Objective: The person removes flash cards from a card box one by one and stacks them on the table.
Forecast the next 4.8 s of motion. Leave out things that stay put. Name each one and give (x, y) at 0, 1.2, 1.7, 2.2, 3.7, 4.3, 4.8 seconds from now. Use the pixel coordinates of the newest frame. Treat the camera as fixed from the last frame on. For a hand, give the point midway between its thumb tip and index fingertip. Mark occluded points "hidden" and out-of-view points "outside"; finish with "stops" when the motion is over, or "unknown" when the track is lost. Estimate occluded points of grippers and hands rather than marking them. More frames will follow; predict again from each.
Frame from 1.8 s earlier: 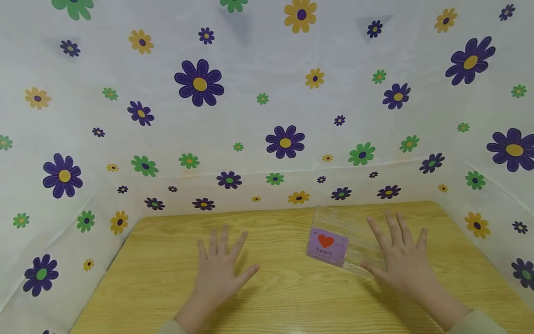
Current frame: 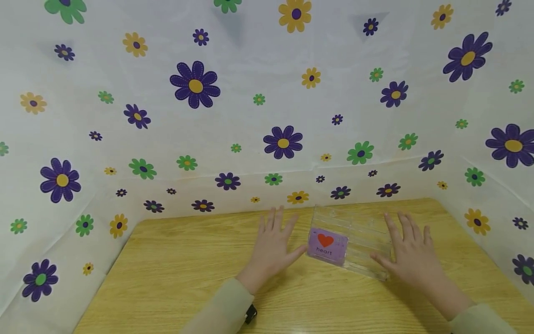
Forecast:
clear plastic card box: (350, 243) (348, 243) (347, 242) (342, 244) (316, 251) (308, 254) (302, 257)
purple heart flash card: (326, 246) (327, 248) (328, 248) (323, 249) (298, 257) (289, 262) (283, 265)
left hand: (292, 225) (312, 217) unknown
right hand: (362, 228) (353, 231) (350, 232) (344, 233) (321, 237) (312, 238) (307, 239)

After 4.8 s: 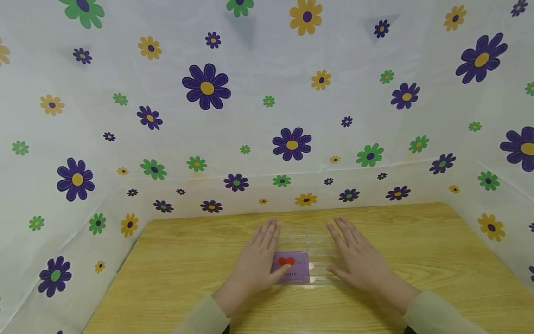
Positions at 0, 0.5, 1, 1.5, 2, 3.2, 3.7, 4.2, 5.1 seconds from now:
clear plastic card box: (310, 259) (301, 262) stops
purple heart flash card: (290, 267) (282, 272) stops

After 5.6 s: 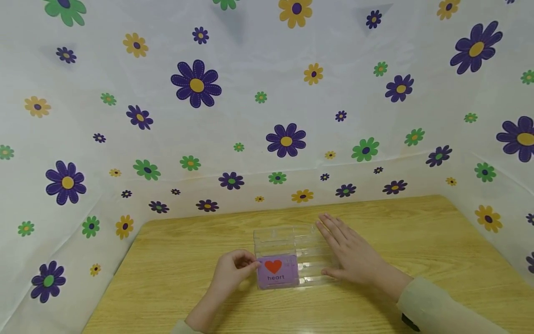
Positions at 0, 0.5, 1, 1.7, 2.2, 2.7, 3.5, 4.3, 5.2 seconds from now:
purple heart flash card: (275, 271) (274, 270) (273, 267) (268, 263) (265, 261) (258, 262) (245, 265) (237, 267) (234, 275)
left hand: (251, 257) (251, 255) (250, 252) (247, 245) (243, 245) (237, 246) (224, 248) (217, 249) (214, 256)

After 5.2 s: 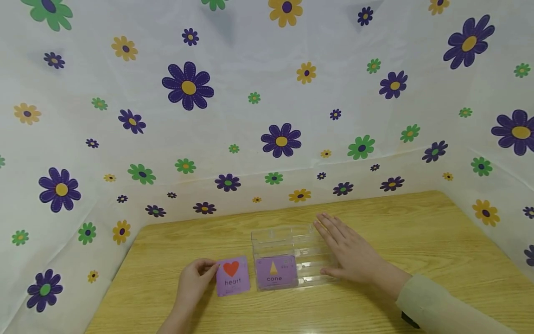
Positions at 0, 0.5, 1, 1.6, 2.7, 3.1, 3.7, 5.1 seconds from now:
purple heart flash card: (233, 276) (232, 280) (231, 283) (239, 289) stops
left hand: (212, 259) (213, 260) (213, 260) (213, 261) (218, 260) (221, 259) (225, 259) (239, 257)

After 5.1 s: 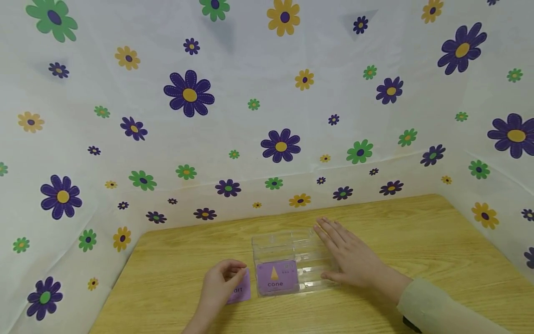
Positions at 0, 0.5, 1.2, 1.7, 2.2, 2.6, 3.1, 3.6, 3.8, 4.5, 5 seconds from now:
left hand: (240, 263) (244, 264) (249, 265) (250, 266) (251, 267) (251, 267) (251, 265) (250, 264) stops

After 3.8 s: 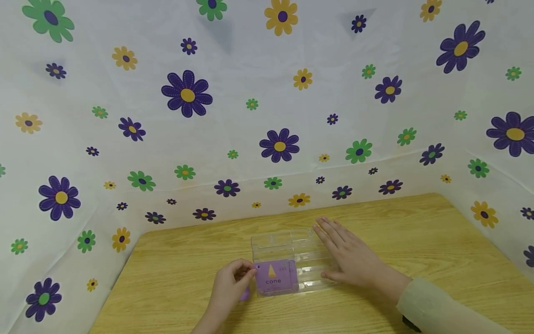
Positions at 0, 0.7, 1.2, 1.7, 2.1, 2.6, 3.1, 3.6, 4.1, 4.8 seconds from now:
purple cone flash card: (273, 276) (272, 273) (272, 273) (271, 270) (269, 270) (267, 268) (261, 268) (253, 269) (246, 271) (237, 275)
left hand: (249, 263) (248, 262) (248, 261) (247, 259) (245, 258) (244, 258) (239, 258) (231, 259) (225, 260) (217, 263)

